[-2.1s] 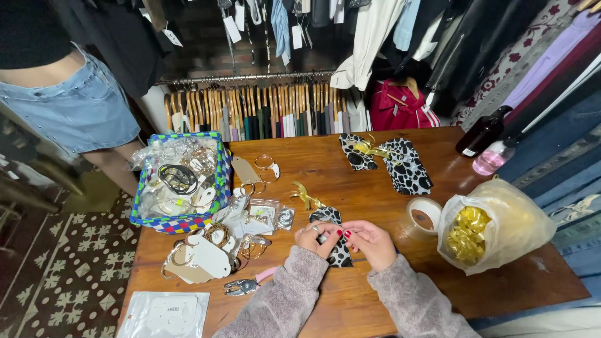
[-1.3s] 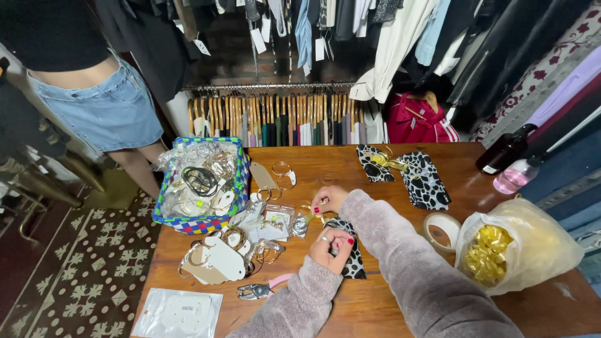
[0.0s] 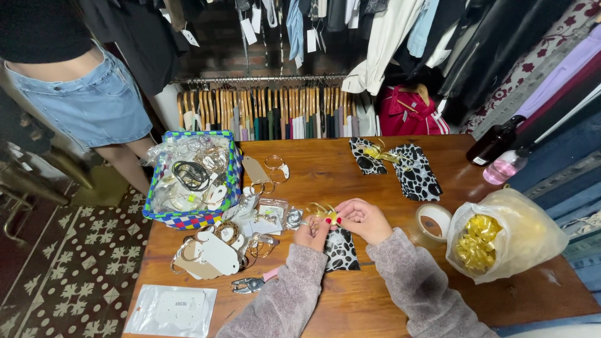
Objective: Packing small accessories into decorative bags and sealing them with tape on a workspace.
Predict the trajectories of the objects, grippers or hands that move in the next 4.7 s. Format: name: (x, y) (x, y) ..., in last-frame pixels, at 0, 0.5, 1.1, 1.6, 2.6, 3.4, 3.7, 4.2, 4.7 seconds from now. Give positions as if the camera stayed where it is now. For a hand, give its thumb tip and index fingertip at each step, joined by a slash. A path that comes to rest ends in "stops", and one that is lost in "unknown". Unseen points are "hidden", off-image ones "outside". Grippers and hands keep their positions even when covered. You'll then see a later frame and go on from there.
gold ribbon bow: (328, 215) (325, 214) (354, 204) (342, 233) (353, 235) (387, 178) (379, 160) (384, 159) (384, 159)
black-and-white patterned gift bag: (340, 248) (340, 248) (339, 243) (343, 245) (345, 247) (378, 182) (373, 170) stops
left hand: (329, 220)/(324, 220) (328, 218)/(324, 220) (328, 215)/(331, 210) (347, 250)/(331, 214) (336, 231)/(329, 206) (358, 152)/(359, 145) (346, 145)/(351, 140) (404, 170)/(407, 162) (403, 158)/(411, 155)
right hand: (336, 221)/(338, 215) (340, 215)/(336, 215) (358, 211)/(356, 207) (347, 232)/(344, 229) (351, 236)/(355, 220) (422, 243)/(436, 223) (421, 268)/(430, 249) (407, 275)/(411, 265) (415, 285)/(413, 273)

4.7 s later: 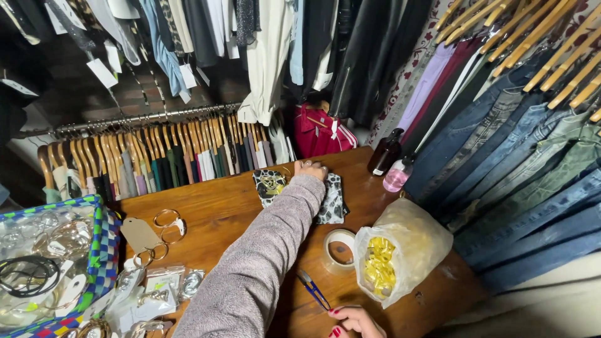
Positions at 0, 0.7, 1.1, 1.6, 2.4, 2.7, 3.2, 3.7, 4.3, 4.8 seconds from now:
black-and-white patterned gift bag: (330, 199) (311, 285) (284, 325) (279, 336) outside outside (268, 317) (263, 300) (269, 319) (244, 295)
small clear packet of silver jewelry: (192, 283) (192, 283) (192, 283) (192, 283) (192, 283) (192, 283) (192, 283) (192, 283) (207, 282) (233, 238)
left hand: (314, 182)/(322, 178) (297, 256)/(300, 261) (267, 281)/(272, 271) (267, 282)/(274, 282) (258, 279)/(275, 296) (260, 292)/(265, 305) (293, 312)/(258, 261) (282, 310)/(252, 264) (287, 311)/(267, 277) (268, 294)/(237, 257)
right hand: (335, 329)/(331, 316) (330, 299)/(356, 254) (296, 286)/(290, 269) (288, 289)/(280, 285) (283, 290)/(281, 293) (281, 325)/(283, 304) (278, 292)/(290, 287) (249, 266)/(249, 269) (206, 289)/(197, 267) (241, 229)/(234, 228)

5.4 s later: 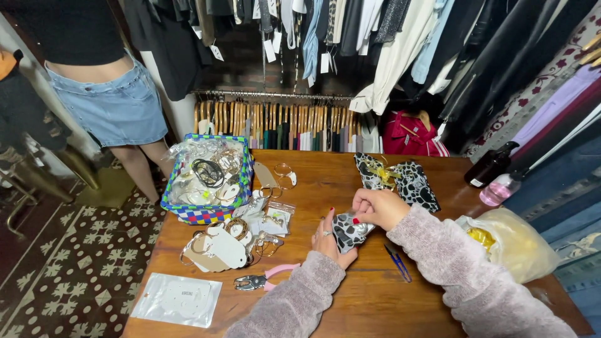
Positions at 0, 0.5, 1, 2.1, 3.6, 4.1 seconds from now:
black-and-white patterned gift bag: (349, 232) (344, 237) (353, 250) (359, 243) (353, 236) (353, 236)
left hand: (353, 251)/(332, 210) (352, 249)/(336, 213) (359, 243)/(356, 232) (342, 242)/(343, 218) (402, 319)/(393, 314) (398, 315)/(387, 317)
right hand: (355, 221)/(356, 212) (350, 225)/(351, 224) (352, 227)/(353, 228) (374, 244)/(378, 224) (328, 206)/(323, 203) (399, 246)/(394, 234)

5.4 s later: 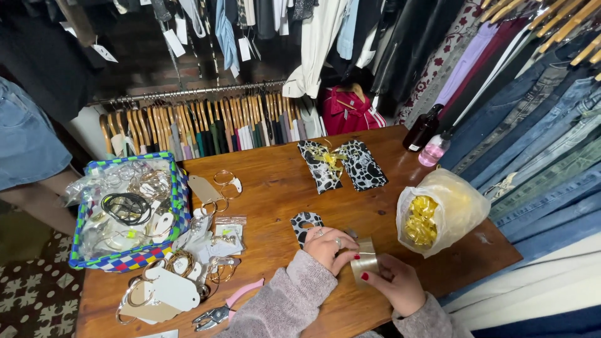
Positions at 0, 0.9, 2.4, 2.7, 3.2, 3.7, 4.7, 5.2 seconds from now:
roll of clear tape: (364, 263) (354, 285) (354, 287) (354, 284) (354, 281) (354, 280) (354, 276) (352, 275)
blue thread snips: (351, 235) (351, 235) (351, 235) (351, 235) (351, 235) (379, 239) (395, 255) (383, 250)
left hand: (358, 251)/(358, 250) (352, 249)/(353, 255) (359, 264)/(358, 256) (356, 259)/(366, 252) (356, 261)/(366, 252) (359, 259)/(366, 262) (367, 250)/(364, 250) (361, 263)/(356, 253)
right hand: (363, 272)/(370, 273) (350, 312)/(346, 294) (373, 265)/(364, 270) (378, 262)/(367, 258) (359, 251)/(366, 234) (382, 238)/(373, 234) (386, 263)/(383, 259) (373, 259)/(374, 259)

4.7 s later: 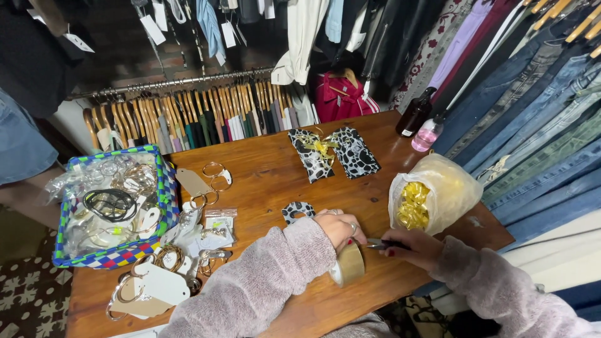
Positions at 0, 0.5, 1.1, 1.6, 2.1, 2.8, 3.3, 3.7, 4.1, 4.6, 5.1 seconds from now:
blue thread snips: (385, 244) (372, 240) (372, 234) (370, 231) (370, 231) (366, 237) (378, 242) (380, 240) (374, 248) (372, 246) (371, 236)
left hand: (360, 239)/(357, 239) (354, 251)/(349, 241) (354, 239)/(362, 235) (350, 236)/(362, 234) (352, 240)/(362, 236) (347, 238)/(361, 234) (342, 232)/(353, 229) (333, 219)/(344, 210) (351, 260)/(332, 216) (348, 257)/(327, 217) (340, 250)/(323, 213)
right hand: (379, 251)/(376, 247) (366, 247)/(367, 248) (367, 243)/(363, 242) (366, 238)/(363, 238) (366, 241)/(363, 238) (351, 239)/(342, 232) (355, 242)/(366, 250) (360, 239)/(366, 245) (353, 243)/(360, 250) (356, 244)/(359, 246) (352, 243)/(366, 246)

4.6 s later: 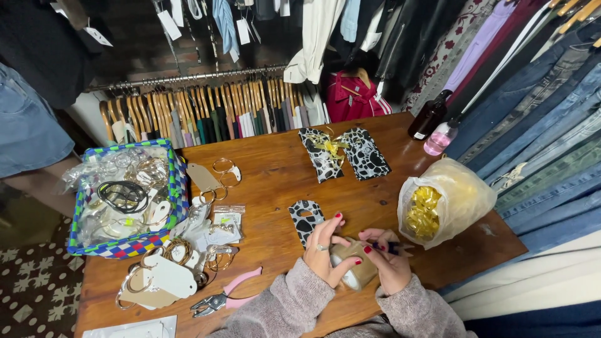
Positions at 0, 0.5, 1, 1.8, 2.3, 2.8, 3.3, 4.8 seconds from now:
roll of clear tape: (354, 265) (355, 264) (355, 268) (377, 188) (373, 191) stops
blue thread snips: (390, 248) (386, 237) (376, 237) (360, 200) (381, 189) (341, 229) (344, 233) (365, 234)
left hand: (360, 258)/(339, 216) (351, 250)/(336, 212) (349, 251)/(333, 204) (318, 216)/(319, 201) (328, 225)/(328, 211) (330, 227)/(331, 211) (338, 235)/(343, 220) (342, 248)/(337, 207)
right hand: (367, 245)/(371, 247) (363, 244)/(377, 248) (359, 246)/(359, 248) (362, 206)/(368, 196) (365, 196)/(382, 190) (348, 232)/(347, 243) (352, 234)/(354, 247) (378, 232)/(372, 229)

